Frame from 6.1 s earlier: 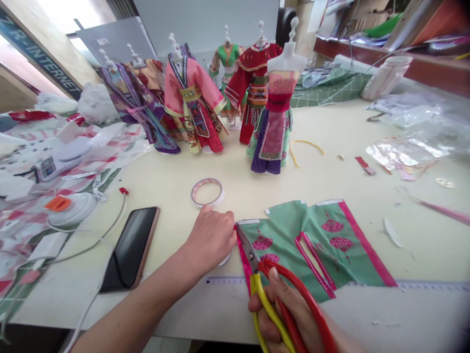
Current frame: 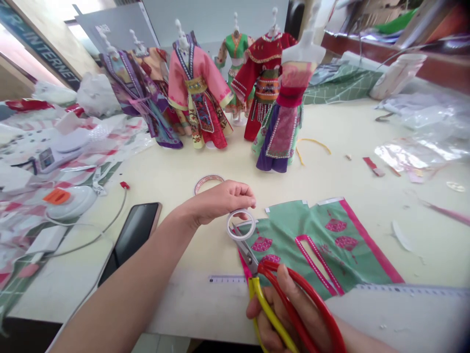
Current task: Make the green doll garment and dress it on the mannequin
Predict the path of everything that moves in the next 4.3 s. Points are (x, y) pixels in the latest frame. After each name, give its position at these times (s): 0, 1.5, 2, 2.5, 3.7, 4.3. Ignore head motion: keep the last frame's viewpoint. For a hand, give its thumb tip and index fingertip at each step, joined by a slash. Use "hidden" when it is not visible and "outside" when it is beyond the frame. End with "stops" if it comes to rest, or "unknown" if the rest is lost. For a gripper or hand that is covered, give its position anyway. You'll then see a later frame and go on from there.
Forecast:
red and yellow scissors: (261, 279) hidden hidden outside outside outside
green doll garment with pink trim: (308, 251) (308, 251) (308, 251) (308, 251) (297, 257) (296, 254)
small white tape roll: (241, 225) (234, 234) (250, 298) (240, 320) (266, 245) (263, 230)
left hand: (260, 206)/(255, 209) (248, 208)/(243, 213) (264, 258)/(257, 266) (262, 278)/(254, 286) (271, 213)/(267, 220) (270, 209)/(271, 210)

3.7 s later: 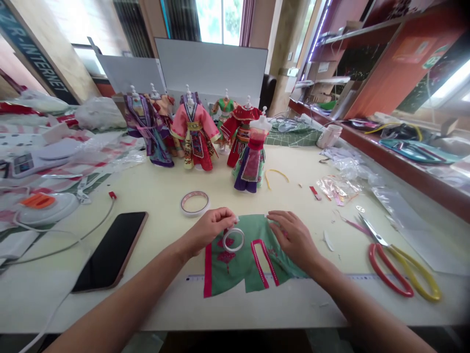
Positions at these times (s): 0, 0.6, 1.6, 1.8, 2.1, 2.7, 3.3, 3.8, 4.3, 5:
small white tape roll: (234, 240) (232, 226) (237, 225) (238, 225) (240, 226) (242, 224) (240, 222) (214, 210) (179, 225) (174, 229)
left hand: (238, 217)/(236, 223) (237, 213)/(238, 214) (237, 218)/(239, 219) (238, 219)/(241, 219) (239, 220)/(243, 222) (241, 221)/(243, 224) (238, 221)/(239, 209) (216, 209)/(216, 193) (183, 225)/(185, 222) (233, 266)/(235, 249)
right hand: (270, 224)/(263, 219) (232, 224)/(231, 234) (241, 238)/(243, 243) (241, 238)/(243, 243) (241, 238)/(243, 244) (242, 236)/(240, 242) (240, 235)/(239, 241) (258, 216)/(255, 215) (270, 203)/(268, 206) (273, 200)/(270, 203)

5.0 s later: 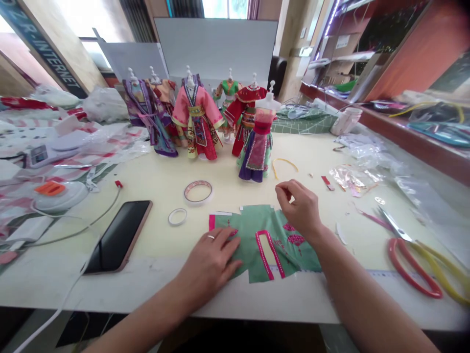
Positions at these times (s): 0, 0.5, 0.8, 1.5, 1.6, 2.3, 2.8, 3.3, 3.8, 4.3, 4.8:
green doll garment with pink trim: (262, 243) (258, 243) (257, 245) (259, 239) (261, 227) (256, 252) (254, 252) (254, 253) (255, 252) (256, 250) (254, 247)
left hand: (236, 256)/(238, 239) (230, 251)/(231, 229) (226, 245)/(230, 230) (225, 223)/(228, 226) (225, 212)/(227, 215) (217, 280)/(224, 273) (200, 248)/(204, 242) (198, 247)/(202, 243) (249, 334)/(253, 291) (255, 314)/(247, 259) (261, 326)/(258, 270)
right hand: (281, 189)/(277, 192) (299, 237)/(295, 231) (303, 247)/(295, 239) (304, 223)/(299, 225) (310, 213)/(305, 215) (310, 279)/(297, 271) (302, 275)/(290, 267) (298, 275)/(289, 267) (291, 305)/(277, 280) (265, 307)/(271, 255) (262, 331)/(267, 269)

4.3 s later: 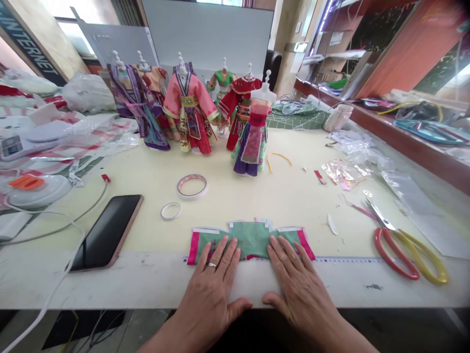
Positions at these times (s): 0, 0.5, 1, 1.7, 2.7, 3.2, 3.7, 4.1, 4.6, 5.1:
green doll garment with pink trim: (251, 242) (249, 240) (250, 238) (251, 238) (249, 247) (246, 251) stops
left hand: (250, 303)/(242, 251) (256, 315)/(253, 262) (252, 301)/(250, 251) (236, 261)/(241, 245) (235, 266)/(241, 263) (196, 262)/(205, 252) (204, 273)/(208, 263) (212, 279)/(211, 262) (201, 272)/(198, 271) (192, 280)/(195, 263)
right hand: (260, 296)/(266, 247) (257, 319)/(262, 260) (258, 296)/(261, 252) (277, 259)/(267, 248) (282, 257)/(275, 262) (271, 273)/(262, 266) (250, 276)/(239, 268) (246, 279)/(237, 268) (244, 279)/(235, 267) (219, 273)/(212, 259)

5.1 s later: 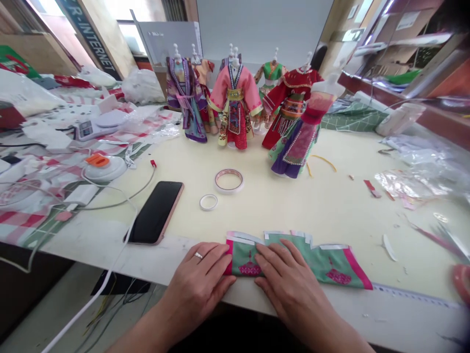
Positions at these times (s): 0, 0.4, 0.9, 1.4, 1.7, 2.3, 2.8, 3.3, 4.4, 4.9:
left hand: (233, 274)/(236, 258) (222, 241)/(229, 237) (230, 235)/(230, 241) (235, 242)/(238, 236) (236, 241)/(238, 246) (235, 240)/(237, 248) (235, 240)/(238, 238) (236, 241)/(237, 249) stops
right hand: (259, 274)/(252, 258) (271, 261)/(259, 253) (271, 256)/(262, 249) (245, 239)/(242, 245) (247, 241)/(245, 246) (244, 244)/(244, 251) (249, 239)/(249, 247) (247, 244)/(246, 249) stops

